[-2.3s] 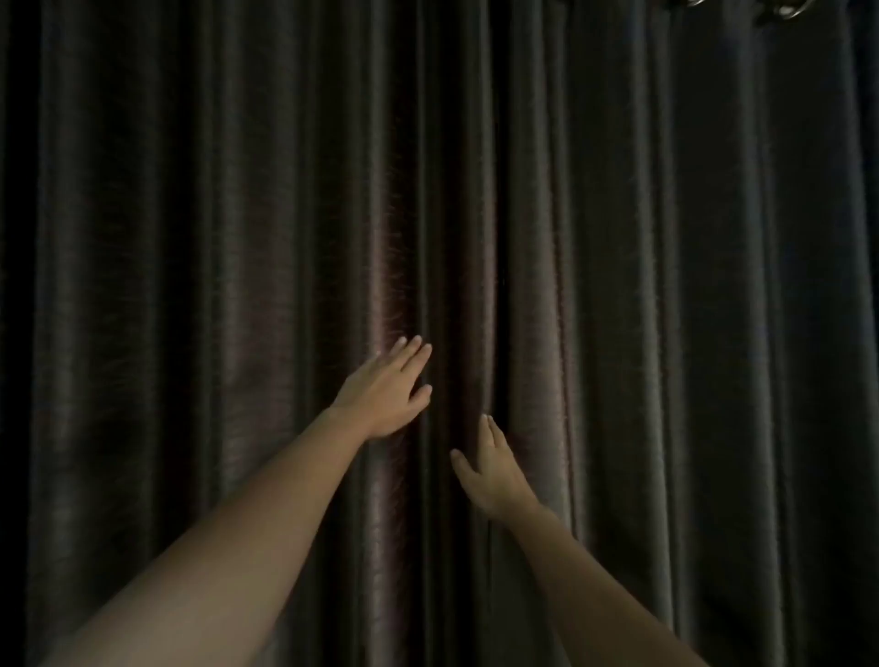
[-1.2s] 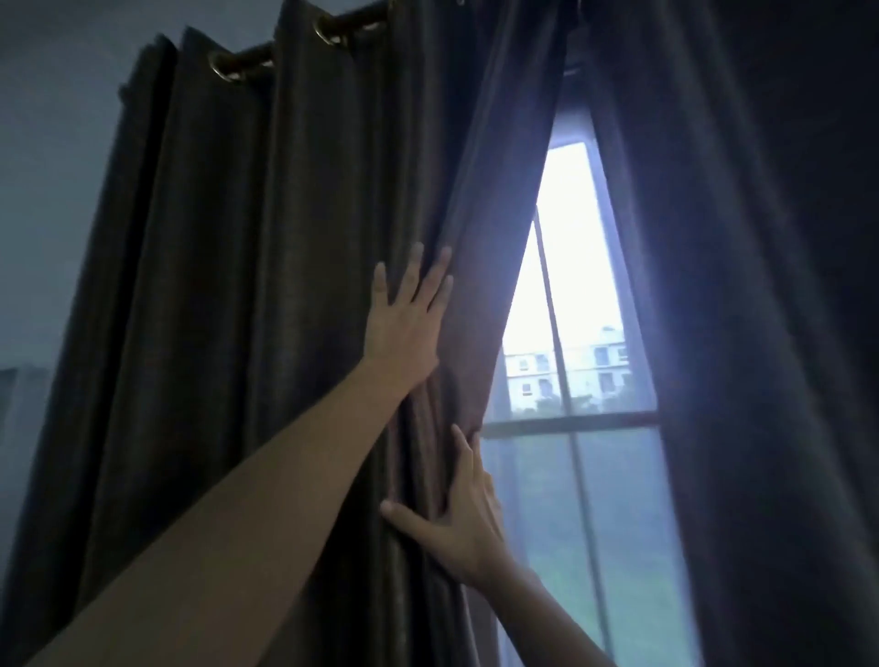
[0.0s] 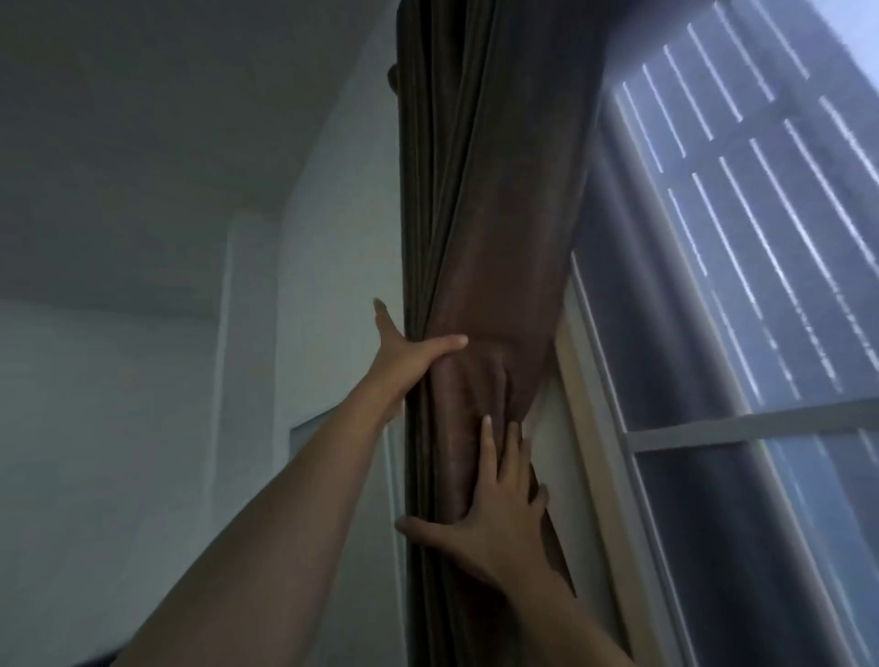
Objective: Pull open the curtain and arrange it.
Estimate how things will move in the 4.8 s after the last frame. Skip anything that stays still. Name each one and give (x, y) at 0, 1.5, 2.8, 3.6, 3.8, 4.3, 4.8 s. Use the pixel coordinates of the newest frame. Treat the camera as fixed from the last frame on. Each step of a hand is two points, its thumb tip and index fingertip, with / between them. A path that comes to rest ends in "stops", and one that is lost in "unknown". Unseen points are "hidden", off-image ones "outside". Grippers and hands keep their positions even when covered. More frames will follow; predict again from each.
brown curtain panel: (488, 316) outside hidden hidden hidden hidden hidden
left hand: (468, 336)/(392, 306) outside unknown

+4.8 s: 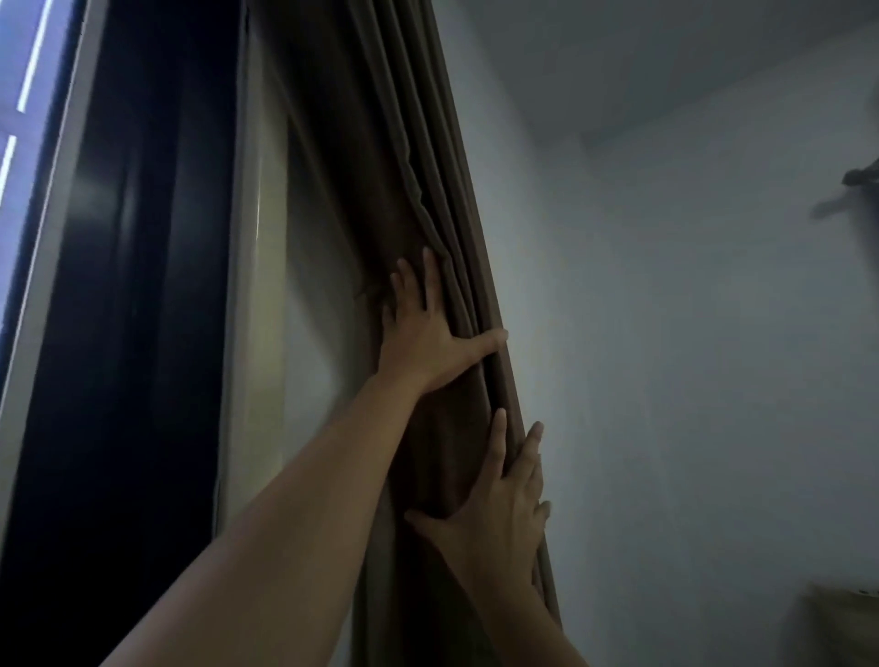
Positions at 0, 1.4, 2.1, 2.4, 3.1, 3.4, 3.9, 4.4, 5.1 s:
brown curtain panel: (446, 385) outside outside outside outside outside outside outside outside
left hand: (505, 330)/(424, 246) outside outside outside outside unknown
right hand: (405, 496)/(519, 410) outside outside outside outside outside unknown

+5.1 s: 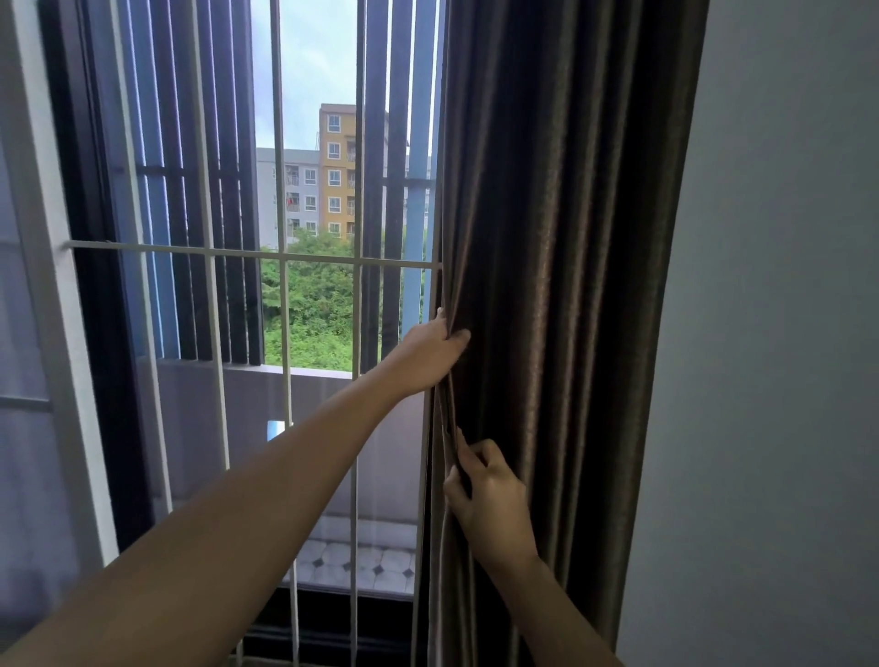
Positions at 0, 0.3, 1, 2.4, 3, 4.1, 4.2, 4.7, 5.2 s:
brown curtain panel: (547, 330) (542, 332) (544, 334) (543, 335) (549, 343) (554, 344) (558, 344) (546, 343) (519, 337)
left hand: (469, 333)/(469, 350) (442, 325)/(436, 346) (466, 339)/(474, 355) (477, 354)/(464, 348) (483, 370)/(482, 347) (508, 380)/(501, 337) (531, 385)/(512, 342) (500, 382)/(509, 349) (521, 385)/(511, 332)
right hand: (450, 465)/(453, 423) (482, 401)/(520, 355) (460, 450)/(465, 384) (486, 434)/(481, 373) (475, 496)/(469, 425) (486, 487)/(484, 417) (478, 507)/(477, 430) (584, 407)/(587, 343) (512, 474)/(501, 403)

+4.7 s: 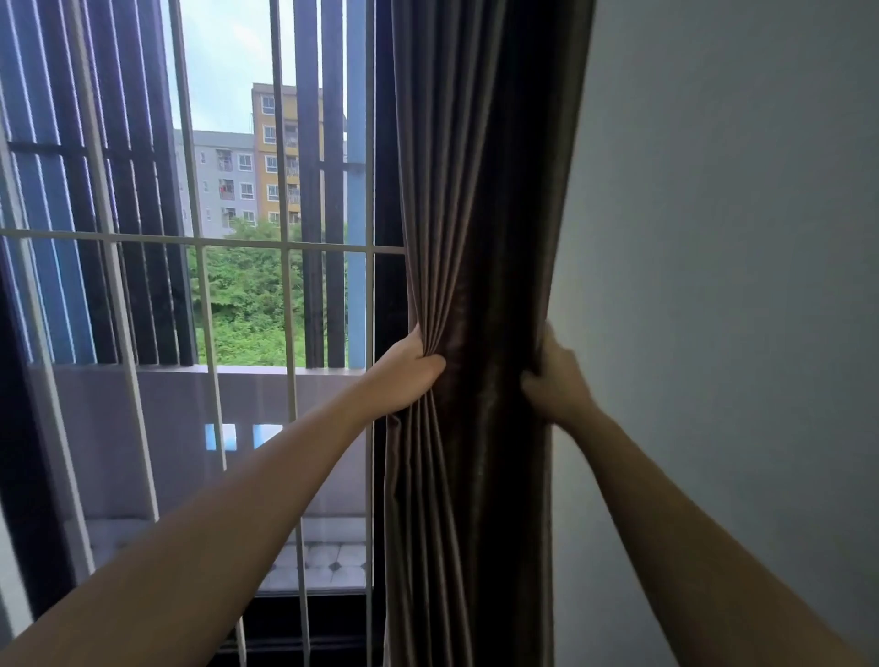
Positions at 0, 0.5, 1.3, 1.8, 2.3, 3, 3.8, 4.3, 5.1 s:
brown curtain panel: (481, 323) (454, 318) (459, 306) (461, 314) (469, 315) (494, 324) (460, 328) (519, 342) (615, 352)
left hand: (436, 365)/(445, 331) (456, 367)/(447, 315) (434, 377)/(451, 372) (439, 369)/(456, 335) (444, 369)/(433, 378) (473, 378)/(469, 373) (452, 371)/(448, 366) (529, 373)/(527, 368) (499, 474)/(504, 479)
right hand: (519, 385)/(521, 322) (452, 456)/(439, 386) (496, 316)/(453, 327) (518, 310)/(474, 318) (516, 321)/(485, 329) (540, 353)/(510, 360) (394, 422)/(434, 376) (492, 439)/(499, 401) (594, 421)/(598, 410)

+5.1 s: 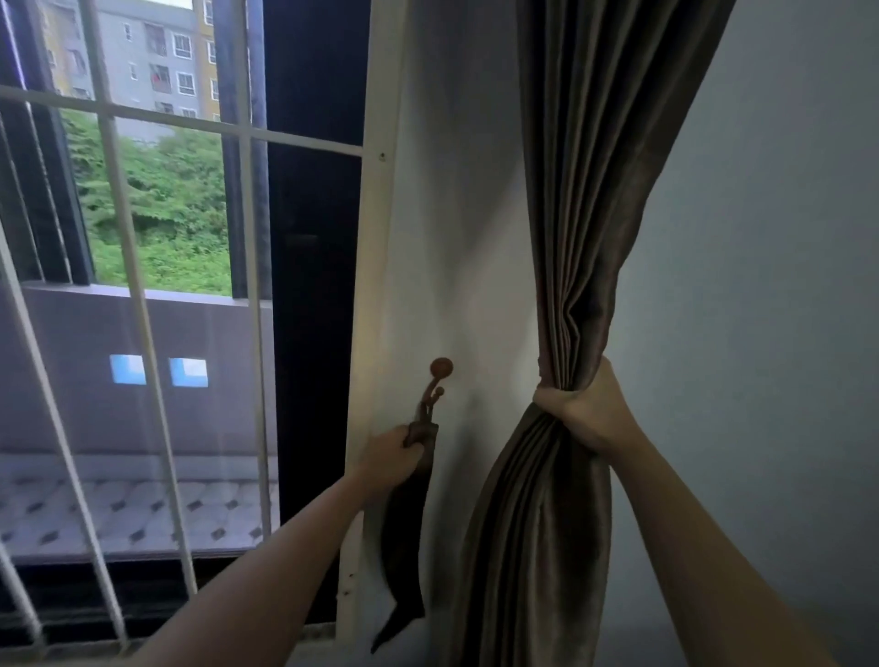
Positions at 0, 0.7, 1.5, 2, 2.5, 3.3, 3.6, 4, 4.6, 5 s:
brown curtain panel: (573, 309) (428, 291) (387, 296) (395, 305) (388, 294) (386, 286) (383, 275) (380, 260) (390, 278) (410, 270)
brown fabric curtain tieback: (402, 529) (252, 412) (299, 549) (314, 588) (222, 540) (447, 546) (440, 497) (459, 459) (447, 455) (460, 429)
left hand: (420, 443)/(426, 448) (351, 365)/(326, 378) (365, 413)/(376, 423) (357, 417)/(363, 432) (260, 436)/(252, 434) (450, 409)/(451, 441) (425, 421)/(437, 417) (443, 400)/(359, 385) (417, 376)/(344, 372) (439, 392)/(375, 369)
right hand: (535, 396)/(543, 380) (381, 391)/(397, 361) (334, 343)/(382, 297) (349, 290)/(374, 273) (352, 292)/(370, 279) (332, 277)/(372, 271) (334, 251)/(367, 259) (332, 249)/(360, 263) (436, 387)/(429, 319) (441, 360)/(434, 351)

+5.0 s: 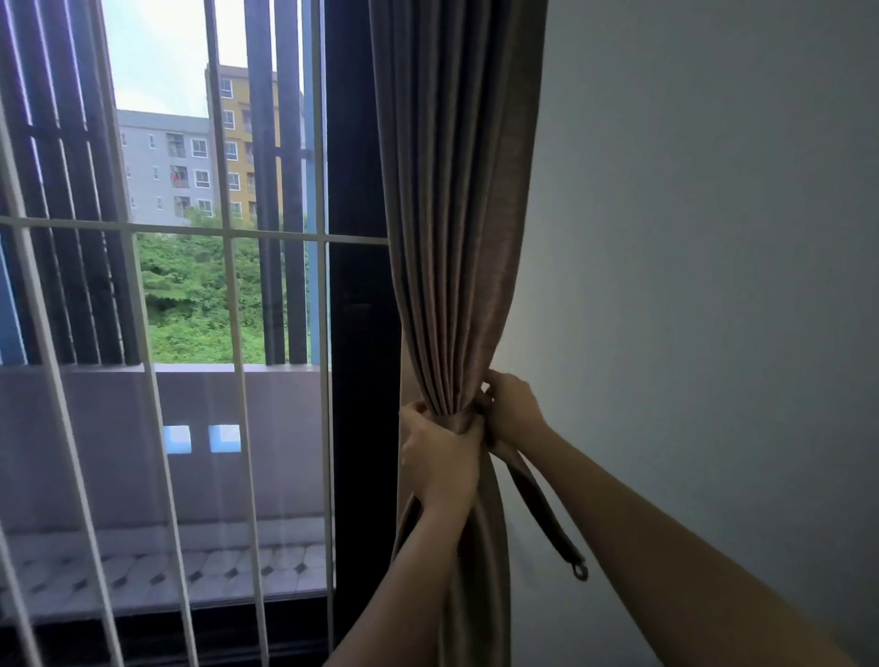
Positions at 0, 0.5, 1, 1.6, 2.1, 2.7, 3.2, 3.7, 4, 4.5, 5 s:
brown curtain panel: (450, 323) (468, 326) (470, 325) (454, 331) (453, 326) (440, 330) (439, 330) (437, 328) (426, 330) (418, 323) (405, 334)
brown fabric curtain tieback: (497, 440) (466, 445) (462, 450) (439, 445) (424, 441) (425, 439) (415, 447) (457, 440) (448, 425) (420, 411) (412, 417)
left hand: (480, 410)/(430, 398) (462, 424)/(429, 392) (450, 422)/(440, 409) (405, 419)/(406, 423) (367, 428)/(370, 425) (396, 417)/(398, 443) (410, 386)/(402, 424) (466, 401)/(459, 413) (434, 400)/(428, 401) (457, 420)/(416, 397) (421, 411)/(405, 402)
right hand: (476, 389)/(469, 384) (465, 391)/(464, 378) (440, 415)/(446, 381) (422, 407)/(437, 384) (424, 407)/(436, 387) (470, 363)/(438, 371) (453, 419)/(448, 403) (449, 443)/(443, 421) (464, 414)/(454, 429) (441, 401)/(441, 381) (437, 420)/(449, 449)

